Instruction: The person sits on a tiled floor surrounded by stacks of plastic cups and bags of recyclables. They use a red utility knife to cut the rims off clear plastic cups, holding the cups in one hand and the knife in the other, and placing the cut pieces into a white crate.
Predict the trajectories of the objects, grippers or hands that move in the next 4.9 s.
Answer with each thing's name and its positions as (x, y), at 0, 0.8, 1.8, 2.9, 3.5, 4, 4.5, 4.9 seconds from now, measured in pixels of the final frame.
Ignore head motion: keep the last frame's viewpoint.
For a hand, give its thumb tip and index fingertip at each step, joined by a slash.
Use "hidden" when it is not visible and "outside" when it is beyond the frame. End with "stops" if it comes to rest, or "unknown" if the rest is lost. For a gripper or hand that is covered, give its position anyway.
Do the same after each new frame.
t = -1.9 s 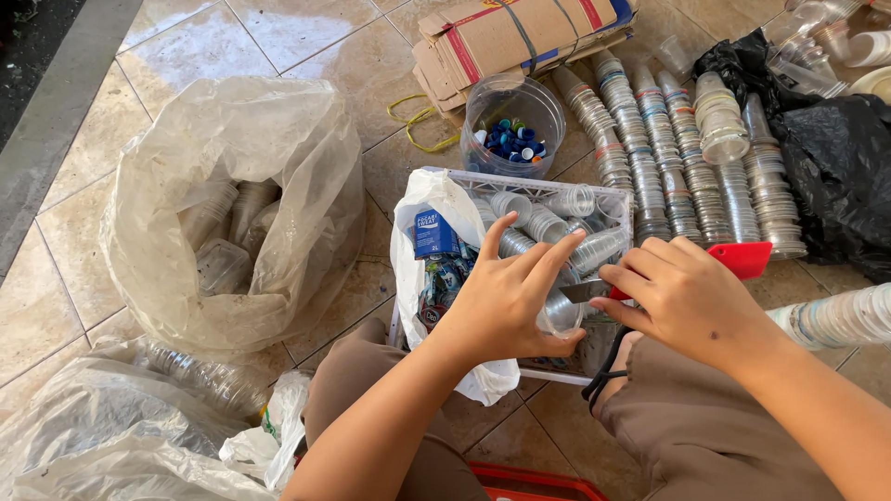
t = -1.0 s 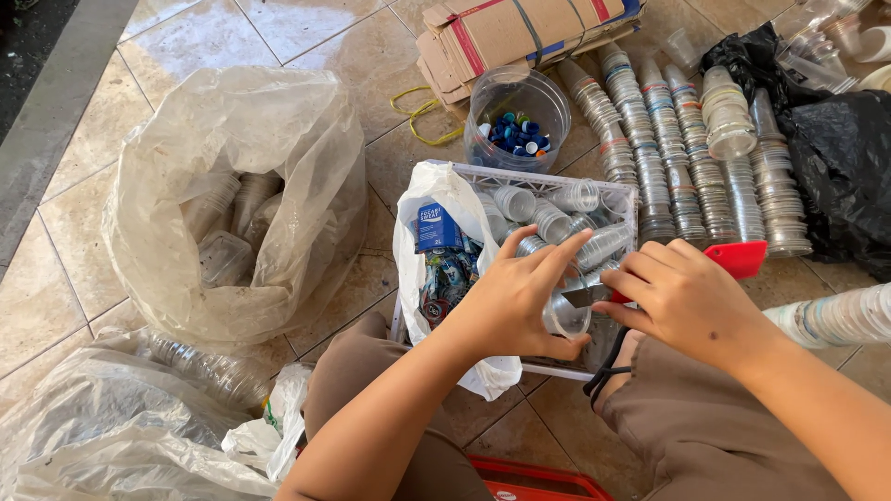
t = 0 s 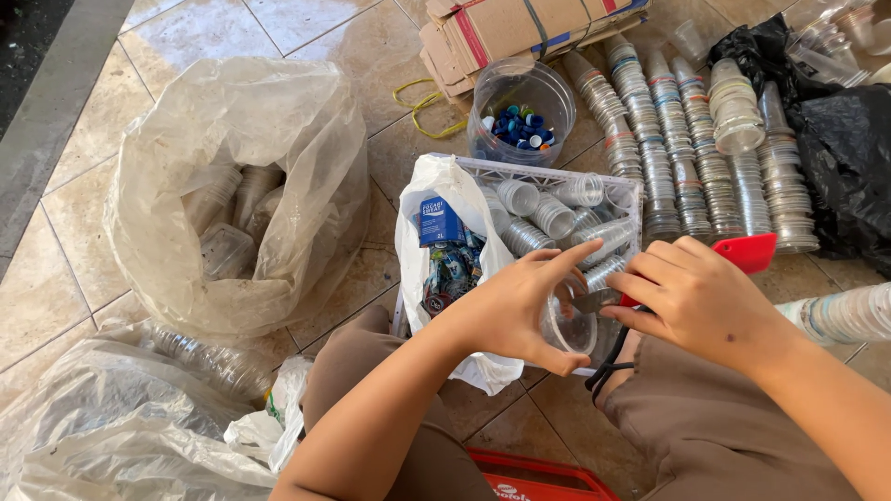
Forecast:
red utility knife: (714, 259) (706, 266) (629, 286) (664, 252) (662, 258) (640, 324) (642, 337) (640, 341)
clear plastic cup: (565, 316) (561, 310) (557, 310) (569, 270) (566, 270) (565, 255) (559, 261) (566, 268)
left hand: (577, 364)/(602, 244) (571, 365)/(597, 235) (559, 364)/(587, 217) (568, 260)/(576, 242) (566, 246)/(576, 248) (557, 236)/(568, 242) (566, 236)/(570, 248) (569, 242)/(572, 252)
right hand: (609, 310)/(616, 283) (609, 319)/(613, 292) (577, 315)/(588, 304) (612, 265)/(612, 260) (622, 243)/(623, 223) (613, 257)/(604, 262) (608, 271)/(599, 276) (606, 272)/(598, 274)

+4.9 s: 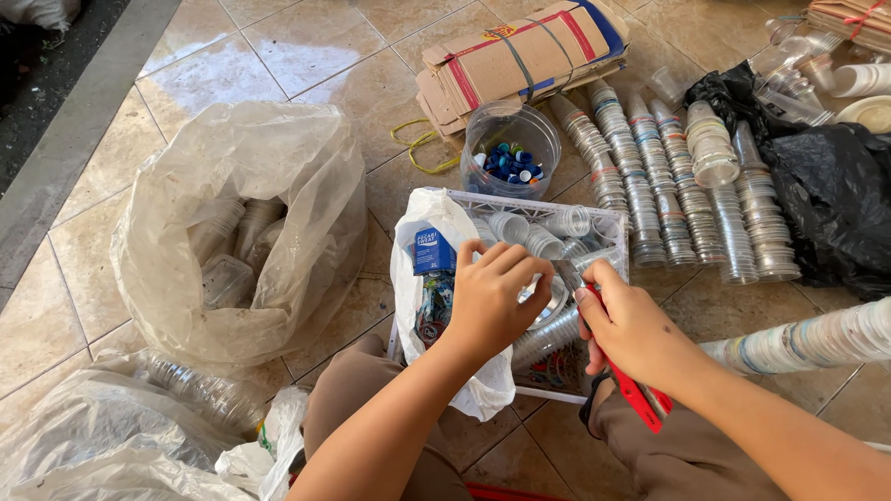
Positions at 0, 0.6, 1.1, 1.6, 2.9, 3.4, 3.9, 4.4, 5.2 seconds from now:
red utility knife: (615, 362) (614, 347) (616, 346) (646, 307) (648, 304) (640, 301) (620, 356) (632, 363) (630, 369)
clear plastic cup: (543, 292) (551, 290) (552, 290) (570, 300) (573, 267) (557, 278) (531, 266) (532, 264) (521, 251)
left hand: (545, 268)/(549, 277) (551, 258)/(553, 262) (547, 257)/(551, 259) (561, 268)/(563, 267) (511, 252)/(501, 247) (531, 255)/(583, 262) (514, 248)/(560, 253) (523, 254)/(560, 261) (525, 240)/(509, 237)
right hand: (581, 297)/(575, 299) (587, 269)/(574, 275) (584, 266)/(574, 277) (599, 269)/(595, 259) (615, 248)/(610, 247) (599, 275)/(596, 275) (586, 280)/(578, 296) (586, 273)/(581, 303) (582, 284)/(566, 301)

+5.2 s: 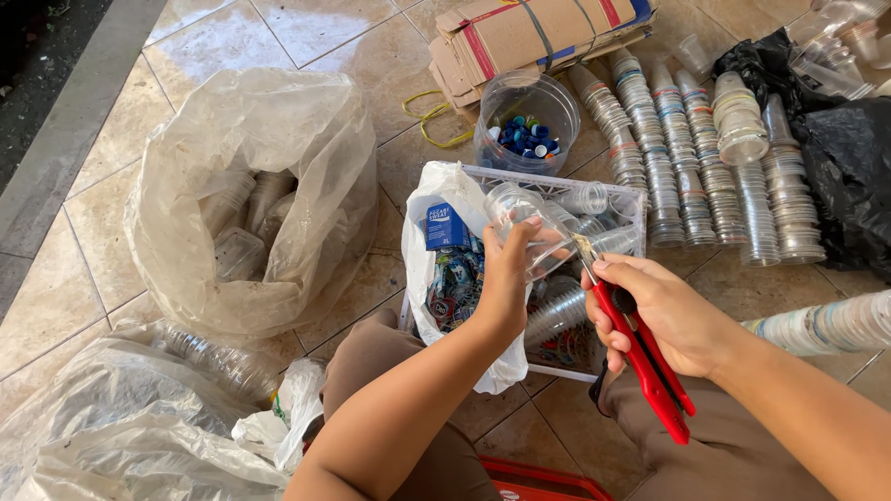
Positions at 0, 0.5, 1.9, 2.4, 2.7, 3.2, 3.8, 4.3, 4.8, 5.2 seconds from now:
clear plastic cup: (532, 230) (540, 226) (539, 217) (544, 222) (542, 226) (529, 217) (550, 220) (540, 231) (552, 228) (557, 230)
left hand: (537, 218)/(520, 215) (522, 215)/(509, 203) (536, 220)/(502, 198) (546, 224)/(514, 203) (545, 228)/(514, 205) (538, 208)/(495, 199) (553, 222)/(540, 211) (539, 222)/(518, 221) (549, 230)/(528, 214) (529, 229)/(570, 230)
right hand: (595, 263)/(577, 281) (600, 261)/(587, 282) (606, 257)/(595, 280) (604, 257)/(592, 279) (599, 261)/(589, 285) (593, 261)/(579, 281) (608, 251)/(591, 265) (601, 260)/(580, 273) (603, 263)/(593, 289) (609, 255)/(595, 278)

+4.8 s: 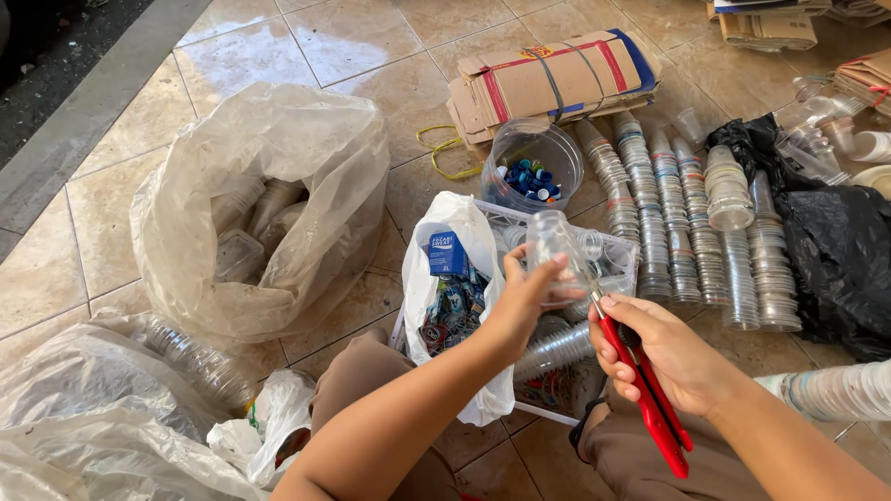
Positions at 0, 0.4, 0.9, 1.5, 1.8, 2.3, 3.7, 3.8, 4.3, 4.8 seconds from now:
red utility knife: (643, 384) (643, 376) (647, 384) (648, 389) (647, 387) (648, 382) (643, 336) (646, 332) (659, 327) (641, 341)
clear plastic cup: (560, 260) (564, 263) (555, 250) (559, 251) (560, 248) (566, 253) (567, 250) (579, 268) (589, 275) (565, 260)
left hand: (559, 262)/(536, 245) (539, 259)/(576, 265) (534, 265)/(539, 235) (541, 253)/(538, 235) (553, 264)/(530, 232) (561, 264)/(532, 238) (563, 264)/(533, 231) (546, 249)/(537, 229) (522, 245)/(509, 222) (541, 259)/(564, 250)
right hand: (606, 299)/(595, 322) (612, 291)/(597, 312) (617, 294)/(600, 316) (613, 297)/(600, 323) (615, 295)/(601, 319) (619, 295)/(602, 314) (619, 285)/(613, 281) (632, 281)/(628, 278) (657, 265)/(655, 263) (630, 277)/(627, 275)

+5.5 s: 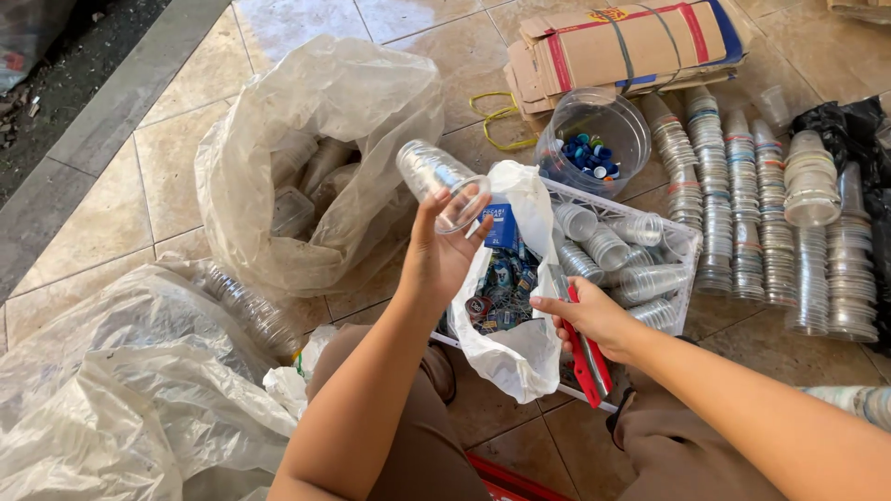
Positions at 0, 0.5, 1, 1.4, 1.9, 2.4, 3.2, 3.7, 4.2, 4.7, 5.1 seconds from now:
red utility knife: (583, 348) (582, 345) (589, 337) (658, 300) (682, 354) (700, 368) (709, 327) (707, 329) (685, 355) (683, 364) (684, 363)
clear plastic cup: (444, 185) (462, 186) (474, 187) (555, 222) (611, 247) (624, 250) (626, 260) (634, 262) (607, 245) (598, 239) (593, 238)
left hand: (444, 192)/(450, 189) (449, 187)/(478, 184) (453, 186)/(486, 185) (529, 215)/(579, 204) (580, 236)/(599, 235) (605, 233)/(634, 240) (628, 259)/(601, 233) (594, 231)/(633, 227) (573, 225)/(614, 219) (578, 222)/(605, 212) (575, 225)/(595, 207)
right hand: (537, 301)/(557, 287) (536, 297)/(546, 302) (561, 268)/(566, 275) (682, 242)/(676, 228) (678, 290)/(656, 284) (702, 284)/(675, 279) (661, 300)/(662, 275) (677, 283)/(681, 281) (686, 277)/(656, 284) (674, 280)/(640, 287) (669, 279)/(636, 291)

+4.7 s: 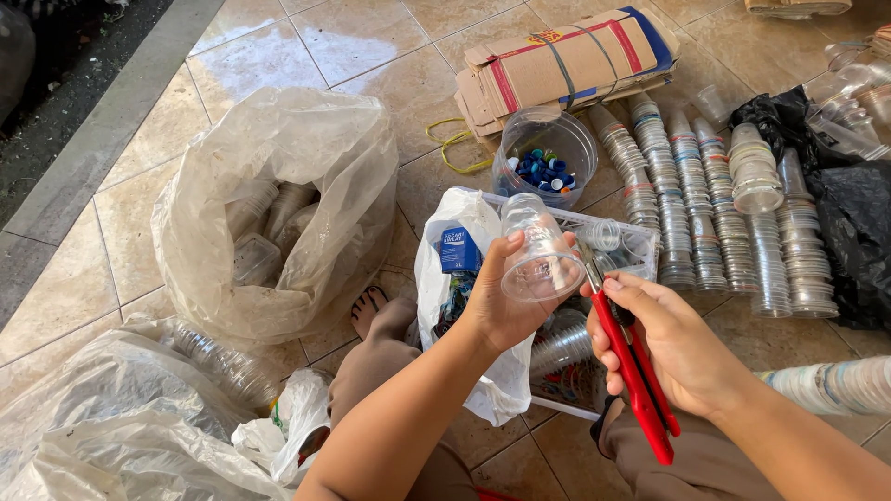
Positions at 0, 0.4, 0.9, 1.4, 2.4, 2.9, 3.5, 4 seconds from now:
red utility knife: (632, 365) (633, 363) (646, 365) (650, 360) (651, 364) (652, 363) (648, 372) (649, 371)
clear plastic cup: (539, 250) (535, 250) (538, 243) (533, 243) (539, 241) (535, 237) (526, 234) (534, 236)
left hand: (515, 237)/(544, 224) (513, 240)/(535, 219) (521, 240)/(552, 225) (518, 244)/(531, 208) (533, 248)/(534, 205) (528, 245)/(532, 198) (515, 244)/(529, 196) (523, 247)/(540, 199)

